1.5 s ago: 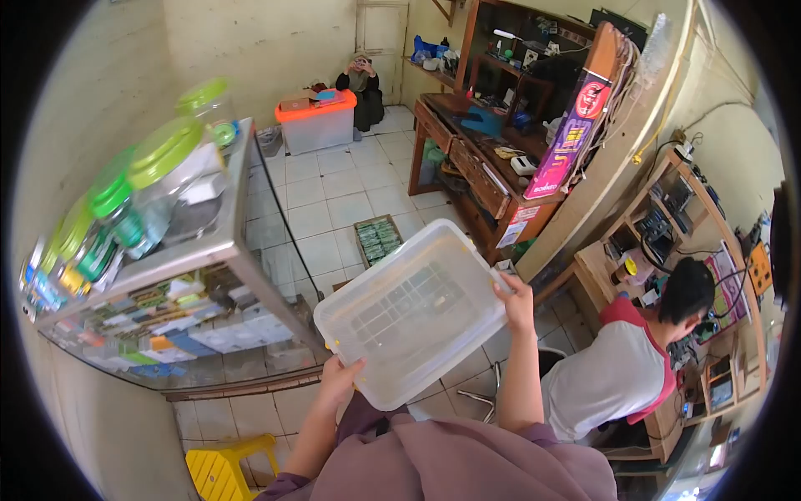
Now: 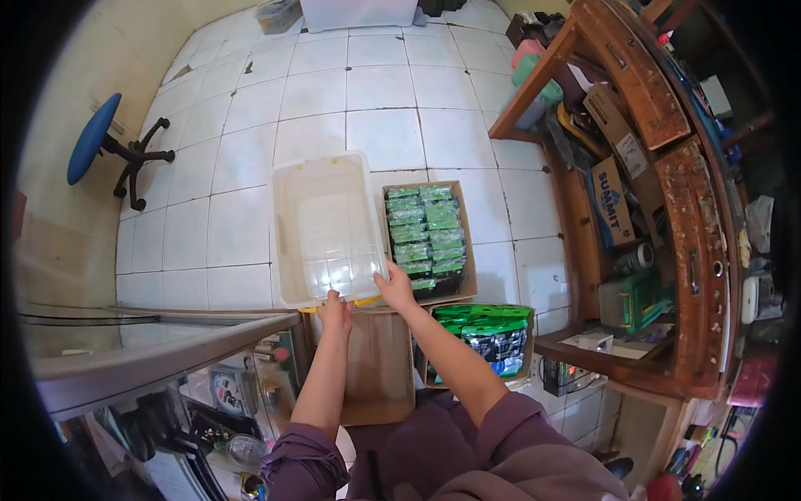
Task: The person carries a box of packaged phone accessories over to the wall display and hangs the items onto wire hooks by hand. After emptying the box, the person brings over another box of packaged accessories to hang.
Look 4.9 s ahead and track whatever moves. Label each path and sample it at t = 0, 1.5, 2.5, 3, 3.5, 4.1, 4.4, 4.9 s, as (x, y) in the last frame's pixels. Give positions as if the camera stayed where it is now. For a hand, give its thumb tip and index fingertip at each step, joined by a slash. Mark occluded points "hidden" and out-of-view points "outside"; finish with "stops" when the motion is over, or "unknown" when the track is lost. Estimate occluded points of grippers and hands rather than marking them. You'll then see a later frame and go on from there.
cardboard box of green packaged accessories: (428, 240) (427, 238) (604, 439) outside outside hidden hidden hidden
left hand: (337, 290)/(330, 287) (399, 270)/(394, 271) outside unknown
right hand: (373, 274)/(374, 259) (470, 270)/(475, 259) (625, 494)/(650, 464) outside outside unknown

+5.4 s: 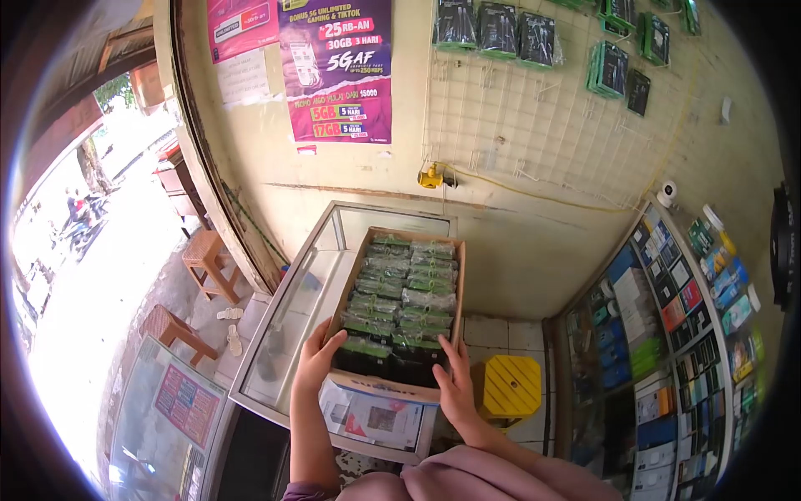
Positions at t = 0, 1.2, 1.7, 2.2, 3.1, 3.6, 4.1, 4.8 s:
cardboard box of green packaged accessories: (400, 313) (387, 291) stops
black and green accessory package: hidden hidden hidden hidden (348, 323) (348, 323) (348, 323) (343, 273)
left hand: (341, 332)/(340, 321) (534, 411)/(533, 401) (525, 404)/(525, 392) (548, 355)/(549, 341) (530, 171)/(521, 157) (517, 194)/(497, 182) (393, 318)/(364, 330) (351, 274)/(329, 277)
right hand: (435, 368)/(442, 339) (599, 391)/(604, 376) (613, 384)/(619, 366) (609, 347)/(615, 329) (563, 163)/(553, 153) (521, 151)/(502, 140) (406, 275)/(383, 271) (342, 246)/(324, 239)

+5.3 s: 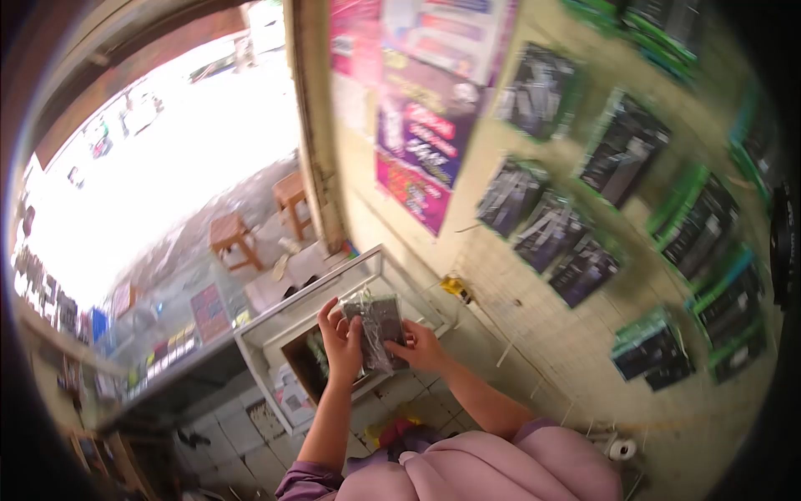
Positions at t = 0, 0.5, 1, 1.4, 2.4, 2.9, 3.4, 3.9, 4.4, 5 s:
black and green accessory package: (374, 331) (548, 367) (640, 457) (670, 464) (672, 437) (671, 457) (668, 456) (665, 455) (668, 444) (685, 406)
left hand: (355, 318)/(342, 303) (553, 385)/(551, 366) (654, 457)/(653, 448) (671, 472)/(675, 454) (672, 442)/(677, 426) (672, 459)/(680, 444) (671, 460)/(678, 444) unknown
right hand: (385, 346)/(386, 328) (542, 407)/(573, 380) (657, 462)/(664, 459) (685, 467)/(686, 464) (690, 442)/(690, 437) (689, 463)/(687, 459) (687, 462)/(685, 458) (685, 462)/(683, 457) (691, 448)/(693, 446) (720, 406)/(718, 403)

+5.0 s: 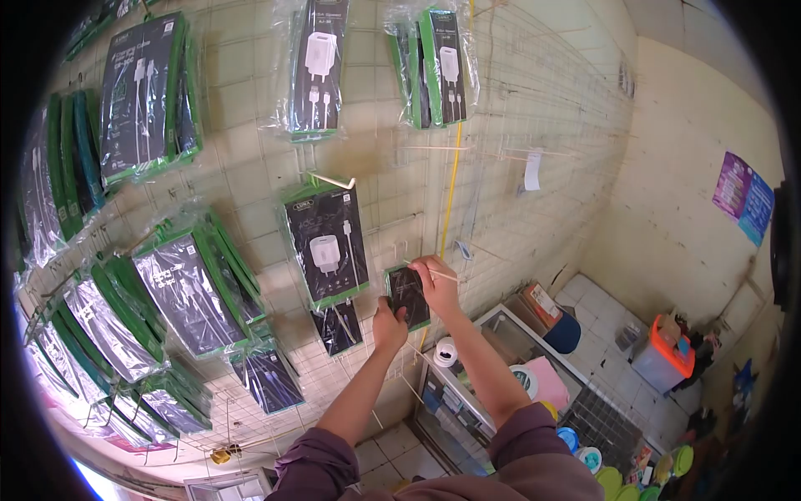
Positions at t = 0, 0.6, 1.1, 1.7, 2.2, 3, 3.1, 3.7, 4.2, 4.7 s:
black and green accessory package: hidden hidden hidden hidden outside outside outside (313, 454) (458, 352) (459, 336)
left hand: (402, 309)/(388, 300) (396, 322)/(379, 308) (308, 475)/(306, 463) outside outside outside outside (321, 469)/(273, 445) (450, 380)/(423, 338) (456, 366)/(426, 328)
right hand: (418, 263)/(415, 263) (412, 279)/(415, 270) (300, 451)/(300, 436) outside outside outside outside (316, 462)/(321, 441) (476, 348)/(485, 324) (476, 332)/(481, 307)

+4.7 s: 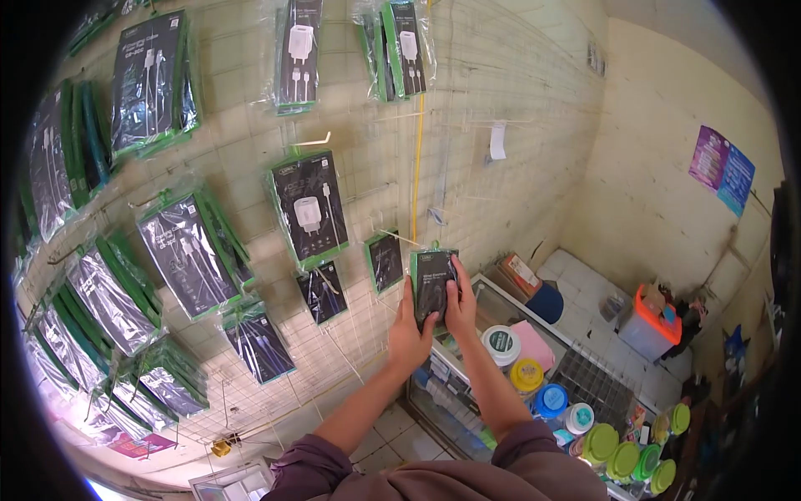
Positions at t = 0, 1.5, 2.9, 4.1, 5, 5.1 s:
black and green accessory package: (434, 286) (427, 304) (415, 296) (389, 265) stops
left hand: (434, 314)/(402, 278) (429, 256)/(405, 253) (410, 251)/(401, 241) outside/(268, 498) outside outside
right hand: (450, 282)/(453, 259) (434, 255)/(428, 256) (416, 250)/(414, 252) (252, 479)/(244, 471) outside outside

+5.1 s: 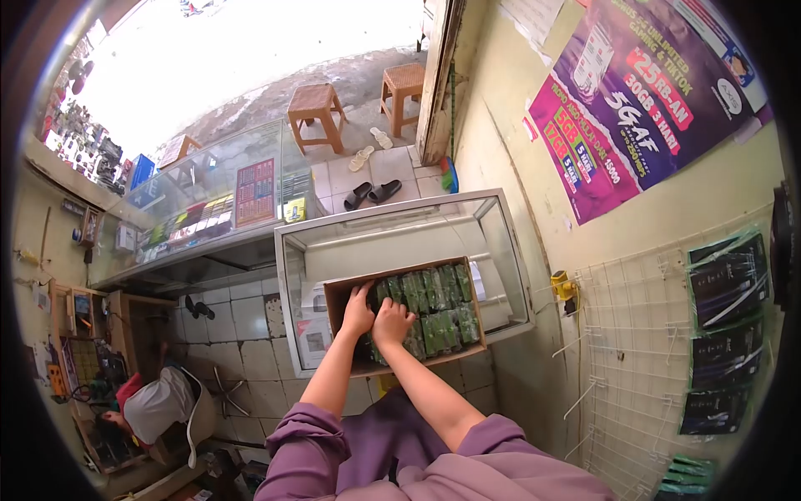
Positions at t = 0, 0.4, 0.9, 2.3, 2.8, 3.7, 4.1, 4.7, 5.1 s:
left hand: (366, 306)/(371, 282) (362, 308)/(368, 283) (356, 319)/(363, 296) unknown
right hand: (378, 310)/(385, 307) (375, 306)/(389, 293) (370, 325)/(380, 303) unknown

